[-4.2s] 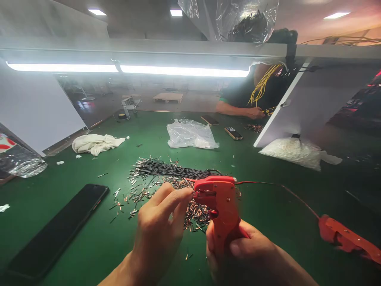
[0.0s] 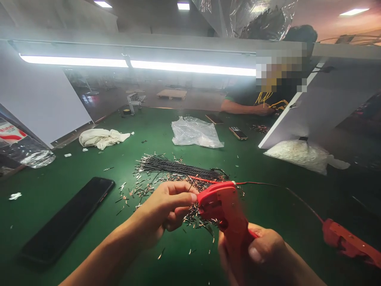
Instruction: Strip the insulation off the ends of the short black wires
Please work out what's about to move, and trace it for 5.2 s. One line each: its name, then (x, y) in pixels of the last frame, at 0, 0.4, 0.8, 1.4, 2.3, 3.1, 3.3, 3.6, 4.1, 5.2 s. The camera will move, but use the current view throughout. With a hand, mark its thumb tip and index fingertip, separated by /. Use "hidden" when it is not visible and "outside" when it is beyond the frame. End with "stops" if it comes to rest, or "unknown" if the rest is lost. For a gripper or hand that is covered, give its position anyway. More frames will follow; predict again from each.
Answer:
red-orange wire stripper: (234, 221) (235, 229) (235, 224) (234, 198) (229, 207) (225, 210) (223, 209) (222, 206) (232, 194) (235, 211)
short black wire piece: (192, 187) (195, 195) (184, 179) (187, 179) (202, 205) (208, 203) (207, 203) (207, 202) (214, 215) (188, 177)
left hand: (201, 198)/(195, 201) (207, 210)/(194, 217) (195, 182)/(185, 193) (181, 187)/(187, 184) (200, 204)/(196, 226) (210, 208)/(205, 231) (210, 209)/(205, 230) (204, 204)/(202, 220) (202, 220)/(205, 226) (181, 180)/(184, 184)
right hand: (257, 257)/(225, 259) (260, 264)/(227, 277) (260, 262)/(226, 267) (233, 222)/(215, 215) (227, 232)/(211, 226) (216, 227)/(210, 241) (215, 225)/(212, 243) (218, 219)/(215, 239) (231, 213)/(216, 209) (241, 249)/(212, 242)

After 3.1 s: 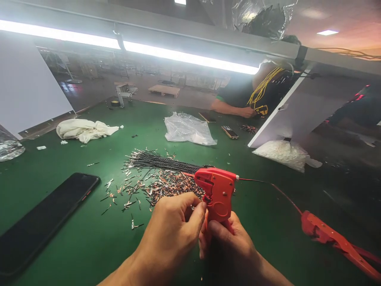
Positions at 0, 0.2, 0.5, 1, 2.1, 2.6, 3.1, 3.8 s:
red-orange wire stripper: (220, 205) (217, 204) (216, 201) (227, 190) (230, 206) (227, 207) (227, 205) (227, 204)
short black wire piece: (204, 199) (203, 199) (202, 198) (208, 211) (185, 172) (185, 175) (187, 179) (192, 183)
left hand: (206, 204)/(200, 227) (205, 205)/(200, 226) (199, 199)/(197, 216) (196, 216)/(199, 222) (177, 175)/(180, 179) (180, 177)/(182, 184) (181, 179)/(185, 189) (182, 185)/(191, 186)
right hand: (210, 223)/(204, 237) (209, 221)/(206, 239) (213, 214)/(208, 235) (226, 208)/(210, 205) (236, 243)/(206, 238) (230, 242)/(204, 237) (228, 238)/(205, 231) (231, 233)/(218, 241)

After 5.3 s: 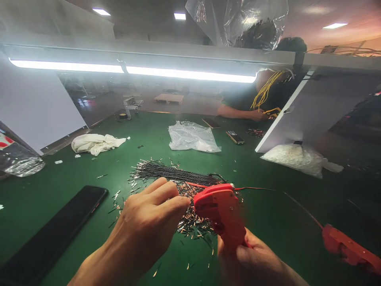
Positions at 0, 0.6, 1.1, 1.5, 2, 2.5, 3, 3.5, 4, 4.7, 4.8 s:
short black wire piece: (191, 201) (189, 198) (186, 195) (195, 199) (193, 201) (192, 196) (196, 194) (193, 201) (192, 202) (195, 203) (194, 199)
left hand: (179, 203)/(191, 209) (178, 201)/(187, 206) (179, 197)/(184, 206) (186, 203)/(191, 213) (184, 205)/(188, 220) (179, 200)/(186, 206) (181, 200)/(192, 200) (183, 203)/(191, 208) (184, 202)/(188, 215) (179, 211)/(198, 208) (174, 209)/(196, 206)
right hand: (234, 252)/(218, 248) (234, 241)/(213, 248) (236, 243)/(218, 261) (238, 247)/(220, 263) (239, 252)/(217, 247) (235, 242)/(217, 248) (238, 248)/(225, 249) (241, 258)/(225, 253) (239, 263)/(205, 243) (237, 261)/(221, 253) (238, 259)/(226, 259)

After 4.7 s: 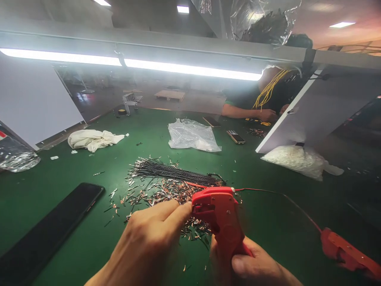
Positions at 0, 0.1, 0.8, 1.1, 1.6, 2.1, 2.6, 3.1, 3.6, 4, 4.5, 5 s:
red-orange wire stripper: (227, 224) (226, 224) (237, 220) (236, 225) (235, 227) (232, 229) (232, 227) (222, 223) (228, 226) (227, 225) (226, 228) (224, 229)
short black wire piece: (193, 206) (193, 201) (187, 197) (195, 211) (193, 209) (195, 210) (193, 214) (188, 205) (185, 208) (186, 209) (190, 212) (186, 215)
left hand: (177, 213)/(197, 210) (172, 211)/(195, 209) (181, 203)/(187, 207) (182, 219)/(191, 222) (183, 210)/(192, 220) (187, 208)/(195, 221) (187, 212)/(193, 224) (181, 207)/(184, 222) (180, 210)/(181, 223) (184, 214)/(182, 228) (184, 215)/(188, 229) (179, 214)/(183, 232)
right hand: (236, 267)/(219, 257) (237, 265)/(224, 263) (245, 257)/(228, 261) (248, 269)/(220, 265) (238, 270)/(214, 269) (244, 277)/(217, 273) (233, 266)/(208, 258) (231, 253)/(206, 245) (241, 259)/(225, 260) (239, 261)/(222, 266) (240, 270)/(227, 270) (236, 270)/(209, 255)

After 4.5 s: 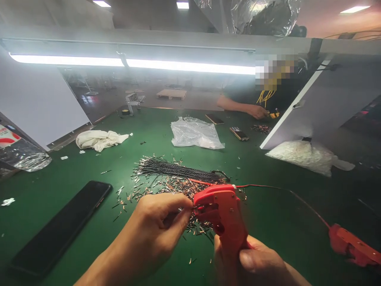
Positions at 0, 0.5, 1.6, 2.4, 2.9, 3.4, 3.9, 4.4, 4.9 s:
red-orange wire stripper: (230, 222) (229, 223) (225, 223) (206, 277) (215, 276) stops
short black wire piece: (195, 207) (191, 210) (183, 207) (194, 206) (209, 226) (213, 229) (211, 227) (203, 227) (201, 216)
left hand: (189, 210)/(193, 223) (184, 209)/(188, 226) (178, 208)/(177, 224) (189, 207)/(195, 208) (201, 230)/(207, 240) (207, 238)/(207, 247) (203, 243)/(210, 261) (191, 236)/(205, 244) (194, 218)/(200, 222)
right hand: (244, 262)/(232, 263) (241, 263)/(214, 249) (237, 245)/(215, 257) outside/(220, 254) (223, 232)/(216, 227) (221, 231)/(216, 235) (219, 227)/(215, 233) (238, 202)/(233, 206) (239, 209)/(230, 200)

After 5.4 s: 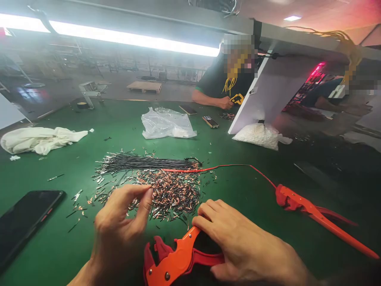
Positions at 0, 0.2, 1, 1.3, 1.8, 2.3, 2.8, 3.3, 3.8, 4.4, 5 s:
red-orange wire stripper: (183, 257) (189, 214) (192, 212) (190, 218) (192, 217) (192, 211) (192, 212) (193, 210) (194, 208) (197, 197) (183, 213)
short black wire piece: (152, 186) (142, 184) (170, 211) (172, 212) hidden hidden hidden hidden hidden (158, 193) (177, 216)
left hand: (148, 194)/(149, 193) (139, 196)/(138, 191) (157, 217)/(164, 220) (160, 216)/(167, 220) (166, 219)/(175, 230) (171, 217)/(184, 215) (164, 216)/(180, 217) (163, 217)/(177, 218) (164, 216)/(172, 226) (152, 200)/(155, 200) (165, 237)/(180, 231)
right hand: (211, 268)/(197, 234) (216, 234)/(204, 216) (219, 250)/(182, 251) (224, 250)/(181, 270) (209, 221)/(192, 274) (211, 207)/(197, 267) (212, 207)/(199, 266) (202, 220)/(197, 261) (198, 218)/(195, 261) (198, 223)/(193, 234) (197, 242)/(184, 252)

